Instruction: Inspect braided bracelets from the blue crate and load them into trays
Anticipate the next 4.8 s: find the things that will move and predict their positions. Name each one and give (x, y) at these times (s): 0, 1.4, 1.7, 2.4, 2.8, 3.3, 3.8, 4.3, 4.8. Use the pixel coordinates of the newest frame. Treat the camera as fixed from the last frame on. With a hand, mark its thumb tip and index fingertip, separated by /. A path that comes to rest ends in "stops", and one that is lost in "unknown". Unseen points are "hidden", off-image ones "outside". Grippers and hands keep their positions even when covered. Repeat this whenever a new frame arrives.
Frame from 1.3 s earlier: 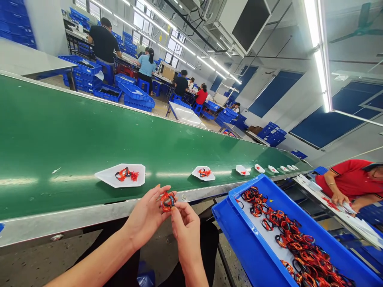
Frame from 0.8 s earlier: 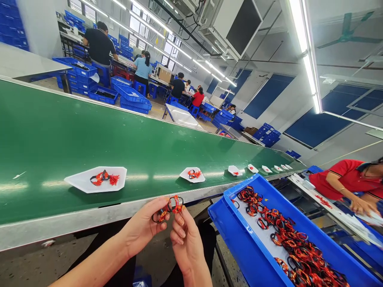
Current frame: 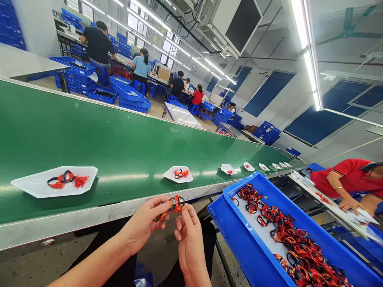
red and black braided bracelet: (178, 204) (172, 210) (179, 198) (161, 174) stops
red and black braided bracelet: (162, 214) (167, 231) (168, 220) (163, 208) (168, 210) (183, 214) stops
left hand: (173, 203)/(174, 205) (177, 213)/(179, 213) (174, 206)/(180, 209) (162, 193)/(173, 194) (163, 194)/(176, 194) (175, 211)/(180, 205) (178, 213)/(182, 210) (175, 212)/(179, 210) (171, 209)/(175, 210)
right hand: (184, 208)/(181, 207) (170, 222)/(184, 200) (184, 210)/(184, 195) (190, 192)/(192, 182) (167, 220)/(167, 210) (187, 213)/(180, 217) (191, 219)/(184, 216) (191, 220)/(188, 223) (184, 224)/(181, 228)

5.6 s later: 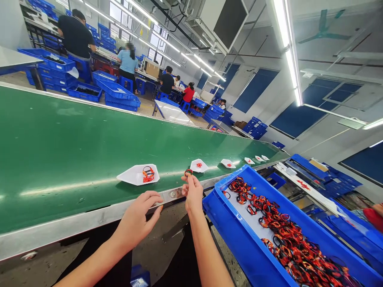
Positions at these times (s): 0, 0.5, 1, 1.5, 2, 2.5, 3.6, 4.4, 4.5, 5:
red and black braided bracelet: (189, 173) (204, 165) stops
red and black braided bracelet: hidden hidden hidden hidden (239, 201) (159, 209) (192, 209) (189, 211) (189, 213) (178, 228)
red and black braided bracelet: hidden hidden hidden hidden hidden hidden (166, 231) (162, 231) (162, 232) (154, 230)
left hand: (163, 209)/(167, 204) (166, 214)/(168, 207) (167, 216)/(168, 208) (166, 217)/(168, 208) (167, 218)/(169, 209) (162, 200)/(173, 204) (164, 218)/(166, 216) (163, 218)/(165, 217) (164, 218)/(166, 217) (169, 229)/(172, 239)
right hand: (189, 174)/(187, 174) (184, 213)/(188, 189) (245, 197)/(252, 188) (233, 199)/(238, 193) (234, 203)/(235, 199) (158, 224)/(159, 199) (200, 209)/(191, 200) (197, 210)/(187, 201) (196, 211)/(187, 202) (183, 220)/(169, 216)

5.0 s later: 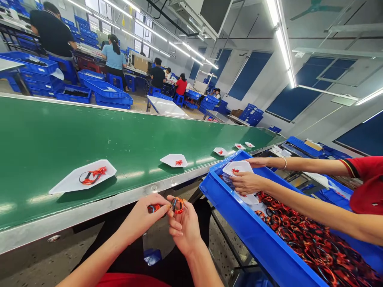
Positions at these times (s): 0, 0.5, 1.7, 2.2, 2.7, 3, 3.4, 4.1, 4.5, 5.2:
red and black braided bracelet: (156, 208) (160, 210) hidden (200, 232) (185, 214) (171, 213) (141, 215) (121, 216) (83, 200) outside
red and black braided bracelet: (151, 209) (155, 210) hidden (190, 234) (172, 219) (156, 220) (124, 227) (103, 232) (79, 242) (72, 236)

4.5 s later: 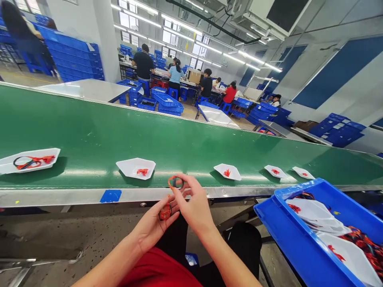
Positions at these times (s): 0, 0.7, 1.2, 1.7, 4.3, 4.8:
red and black braided bracelet: (176, 183) (121, 168) (121, 168) (121, 168) hidden hidden
red and black braided bracelet: (165, 212) (164, 205) (183, 207) (188, 209) hidden (149, 166)
left hand: (171, 198)/(175, 194) (162, 192)/(173, 191) (177, 203)/(185, 199) (179, 204)/(188, 200) (249, 231)/(244, 220) (202, 190)/(209, 195)
right hand: (175, 189)/(174, 177) (171, 215)/(168, 205) (190, 208)/(189, 216) (196, 211)/(190, 212) unknown

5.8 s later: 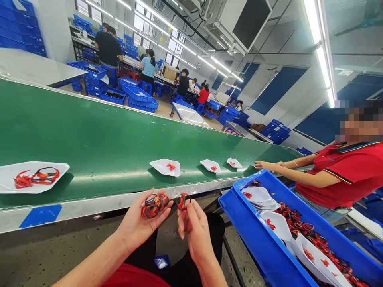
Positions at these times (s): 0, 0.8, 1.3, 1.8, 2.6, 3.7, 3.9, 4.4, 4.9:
red and black braided bracelet: (183, 202) (179, 204) (156, 202) (113, 170) (35, 181) stops
red and black braided bracelet: (160, 201) (147, 195) (127, 193) (98, 190) (139, 201) (141, 169) stops
red and black braided bracelet: (153, 203) (138, 200) (119, 199) (90, 200) (119, 209) (135, 209) (139, 211) (156, 210) (176, 174)
red and black braided bracelet: (149, 210) (133, 207) (112, 207) (82, 209) (113, 219) (129, 216) (135, 215) (142, 222) (144, 216)
left hand: (156, 193)/(163, 191) (139, 188)/(149, 185) (119, 188)/(130, 182) (86, 188)/(103, 177) (119, 198)/(131, 188) (134, 198)/(144, 192) (138, 199)/(146, 195) (147, 206)/(150, 206) (145, 198)/(156, 200)
right hand: (187, 205)/(183, 211) (179, 206)/(180, 214) (161, 203)/(162, 212) (131, 172)/(130, 167) (149, 201)/(148, 211) (132, 223)/(135, 207) (141, 219)/(143, 207) (152, 216)/(159, 206) (175, 176)/(179, 176)

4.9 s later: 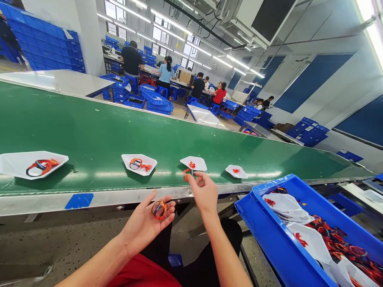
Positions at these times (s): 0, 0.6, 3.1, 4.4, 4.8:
red and black braided bracelet: (189, 173) (188, 165) hidden hidden hidden
red and black braided bracelet: (159, 210) (161, 204) (195, 171) stops
bunch of braided bracelets: hidden hidden outside (205, 207) (205, 208)
red and black braided bracelet: hidden hidden outside (236, 203) (248, 214)
left hand: (160, 194)/(170, 196) (163, 195)/(172, 193) (236, 242)/(237, 237) (206, 194)/(212, 195) (207, 196)/(213, 195)
right hand: (188, 175)/(193, 175) (160, 218)/(164, 198) outside (234, 200)/(230, 195) (246, 210)/(239, 204)

